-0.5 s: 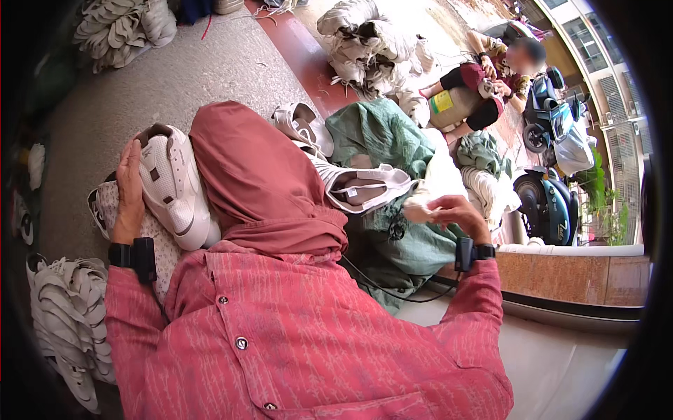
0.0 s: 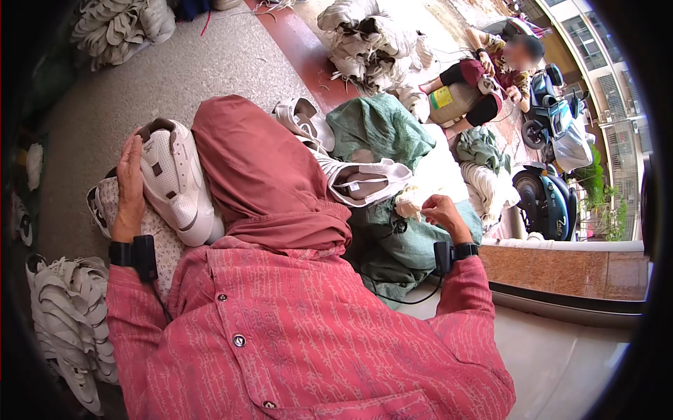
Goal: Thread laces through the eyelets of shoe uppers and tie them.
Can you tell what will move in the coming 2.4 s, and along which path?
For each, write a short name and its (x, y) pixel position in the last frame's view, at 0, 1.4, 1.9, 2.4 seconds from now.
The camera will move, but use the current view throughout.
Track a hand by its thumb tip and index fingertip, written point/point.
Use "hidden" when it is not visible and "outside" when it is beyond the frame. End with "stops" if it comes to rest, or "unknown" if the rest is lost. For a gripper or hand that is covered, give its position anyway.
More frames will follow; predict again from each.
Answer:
white flat shoelace: (410, 209) (81, 261) (195, 146) (169, 162)
left hand: (135, 139)/(143, 129) (169, 224)/(164, 204) (79, 246)/(102, 263) (49, 258)/(59, 268)
right hand: (422, 210)/(423, 210) (123, 302)/(134, 294) (332, 73)/(327, 79) (350, 86)/(351, 89)

